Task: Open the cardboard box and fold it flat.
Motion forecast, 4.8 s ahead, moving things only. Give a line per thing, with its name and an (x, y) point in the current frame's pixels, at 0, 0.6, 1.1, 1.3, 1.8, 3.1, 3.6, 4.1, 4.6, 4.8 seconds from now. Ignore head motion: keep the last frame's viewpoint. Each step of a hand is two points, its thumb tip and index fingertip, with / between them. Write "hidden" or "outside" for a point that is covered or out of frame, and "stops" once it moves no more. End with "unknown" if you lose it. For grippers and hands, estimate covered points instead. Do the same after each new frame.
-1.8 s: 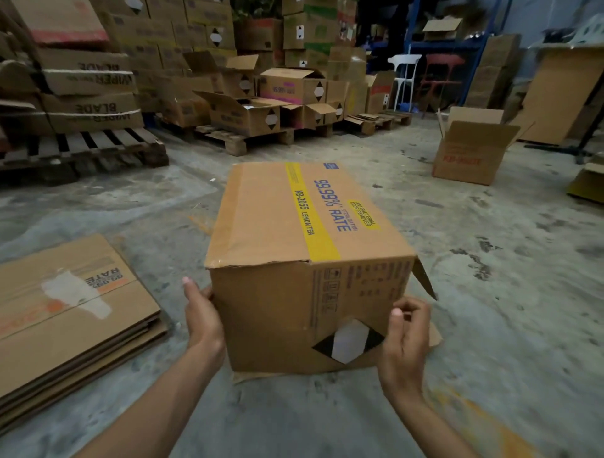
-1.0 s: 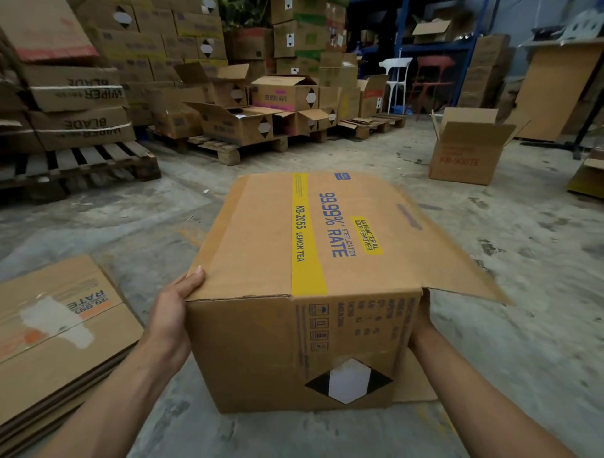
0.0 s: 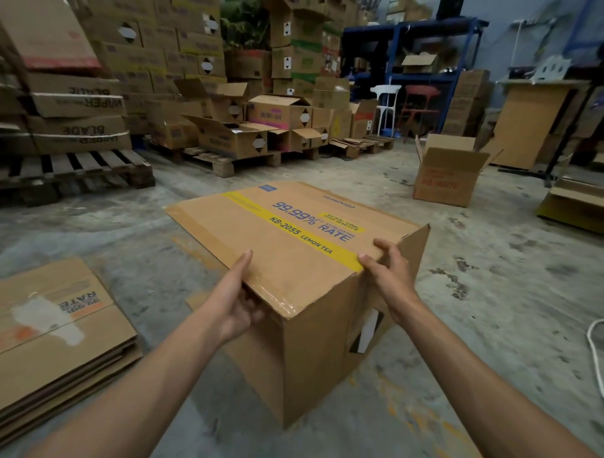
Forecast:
cardboard box with yellow stripe (KB-2055): (302, 283) (298, 287) (306, 276) (309, 279) (324, 280) (319, 295) (309, 337) (347, 327) (323, 362) (314, 374)
left hand: (257, 252)/(269, 265) (231, 237)/(234, 246) (241, 245)/(245, 252) (225, 258)/(225, 265) (311, 318)/(299, 304) (198, 281)/(200, 284) (244, 331)/(224, 330) (293, 348)/(312, 370) (267, 365)/(269, 358) (275, 396)/(276, 365)
right hand: (358, 254)/(369, 240) (313, 321)/(295, 271) (385, 269)/(356, 242) (390, 270)/(381, 233) (371, 260)/(384, 252) (416, 283)/(431, 284) (340, 378)/(349, 355) (316, 397)/(317, 347) outside/(378, 419) outside/(388, 428)

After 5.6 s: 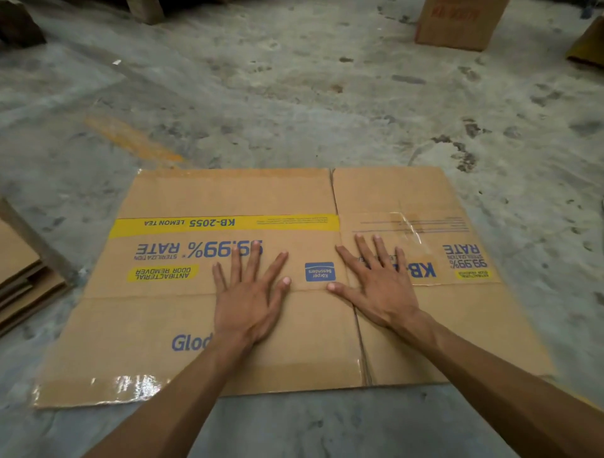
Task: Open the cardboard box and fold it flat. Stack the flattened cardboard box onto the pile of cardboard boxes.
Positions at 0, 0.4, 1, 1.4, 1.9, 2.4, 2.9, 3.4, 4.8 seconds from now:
cardboard box with yellow stripe (KB-2055): (293, 279) (299, 278) (301, 252) (310, 196) (332, 146) outside outside outside outside
left hand: (286, 279)/(283, 248) (284, 307)/(278, 269) (236, 432)/(224, 308) (215, 348)/(209, 184) (138, 113)/(144, 54) unknown
right hand: (332, 283)/(342, 242) (330, 359)/(325, 286) (359, 340)/(349, 306) (440, 190)/(394, 159) (513, 129)/(447, 78) outside outside outside unknown

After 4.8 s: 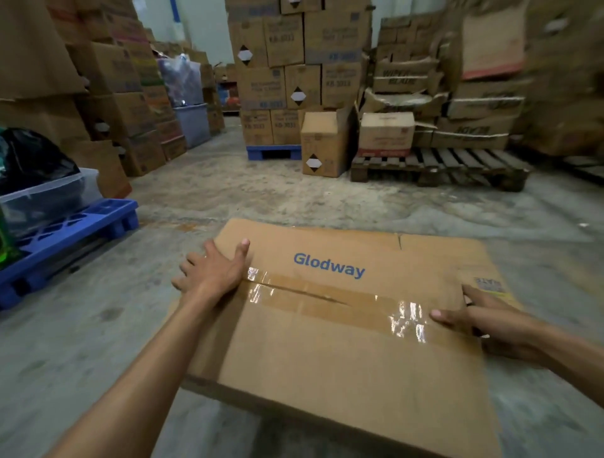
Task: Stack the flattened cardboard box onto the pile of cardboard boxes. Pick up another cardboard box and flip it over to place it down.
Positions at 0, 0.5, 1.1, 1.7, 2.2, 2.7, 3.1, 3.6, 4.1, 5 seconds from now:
taped cardboard box with grey-blue stripe (KB-2041): (335, 340) outside outside outside outside outside outside outside outside outside
left hand: (244, 240)/(209, 244) (484, 160)/(413, 191) outside outside outside outside outside outside outside outside
right hand: (429, 321)/(431, 297) outside outside unknown

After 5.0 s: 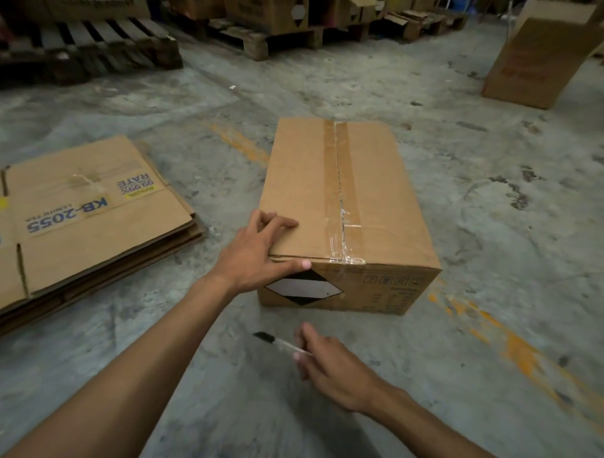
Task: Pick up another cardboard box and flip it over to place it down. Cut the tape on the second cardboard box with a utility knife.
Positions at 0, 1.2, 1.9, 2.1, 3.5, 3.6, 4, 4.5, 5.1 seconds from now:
white utility knife: (286, 346) (376, 276) (378, 265) (403, 278) (397, 271) (394, 268) (384, 265) (369, 273) (351, 193)
left hand: (310, 258)/(297, 224) (328, 255)/(314, 225) (327, 255)/(312, 222) (328, 255)/(312, 223) (331, 256)/(315, 225) (330, 256)/(314, 225) (322, 250)/(314, 225) (314, 240)/(316, 225) (297, 203)/(291, 185)
right hand: (291, 351)/(296, 353) (379, 277)/(388, 281) (370, 262)/(385, 266) (399, 274)/(406, 283) (407, 267)/(396, 276) (404, 260)/(392, 271) (391, 257)/(380, 269) (374, 264)/(368, 277) (350, 197)/(349, 194)

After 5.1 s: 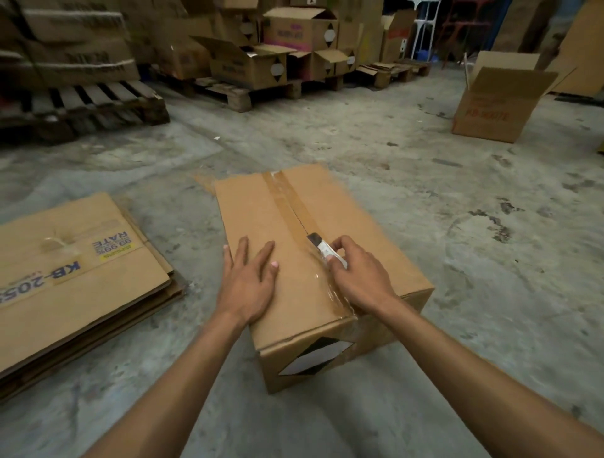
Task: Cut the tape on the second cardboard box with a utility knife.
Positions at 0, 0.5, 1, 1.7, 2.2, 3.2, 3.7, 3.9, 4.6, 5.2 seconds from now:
taped cardboard box with grey-blue stripe (KB-2041): (311, 264) (313, 280) (332, 270) (359, 275) (353, 276) (314, 273) (313, 265) stops
white utility knife: (327, 250) (319, 231) (339, 220) (352, 258) (358, 264) (348, 243) (343, 258) (347, 328) (340, 338) (343, 334)
left hand: (275, 259)/(269, 239) (254, 226)/(246, 217) (256, 208)/(239, 198) (266, 290)/(251, 287) (271, 216)/(258, 205) (266, 304)/(230, 309) (280, 311)/(243, 302) (285, 304)/(281, 279) (288, 299)/(287, 276) (289, 300)/(287, 275)
right hand: (328, 251)/(327, 247) (325, 234)/(322, 232) (349, 222)/(346, 220) (355, 257)/(348, 256) (356, 263)/(359, 268) (358, 248)/(354, 250) (351, 265)/(345, 267) (355, 338)/(367, 353) (342, 336)/(350, 350) (344, 329)/(349, 332)

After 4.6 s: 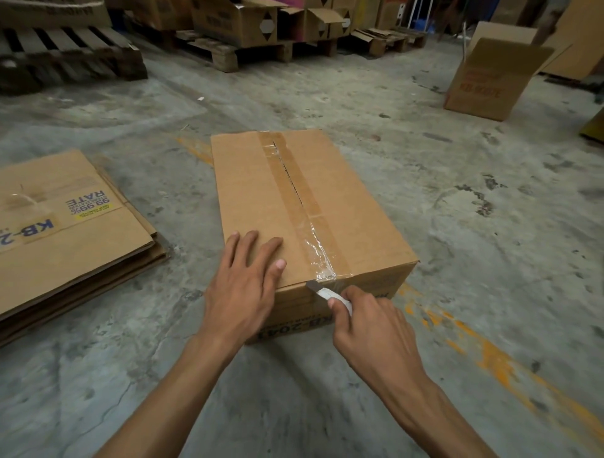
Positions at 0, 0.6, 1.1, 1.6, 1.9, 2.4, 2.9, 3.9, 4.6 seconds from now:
white utility knife: (329, 296) (333, 292) (366, 295) (369, 301) (368, 304) (361, 300) (355, 292) (352, 293) (350, 293)
left hand: (278, 257)/(277, 236) (279, 258)/(278, 236) (283, 261)/(278, 236) (283, 259)/(278, 236) (282, 260)/(278, 236) (278, 258)/(277, 235) (274, 253)/(277, 235) (260, 245)/(274, 236) (269, 248)/(278, 240)
right hand: (332, 293)/(339, 307) (334, 286)/(338, 291) (373, 305)/(364, 331) (380, 302)/(357, 323) (380, 306)/(356, 327) (369, 298)/(348, 318) (362, 286)/(346, 304) (356, 284)/(344, 299) (355, 288)/(342, 301)

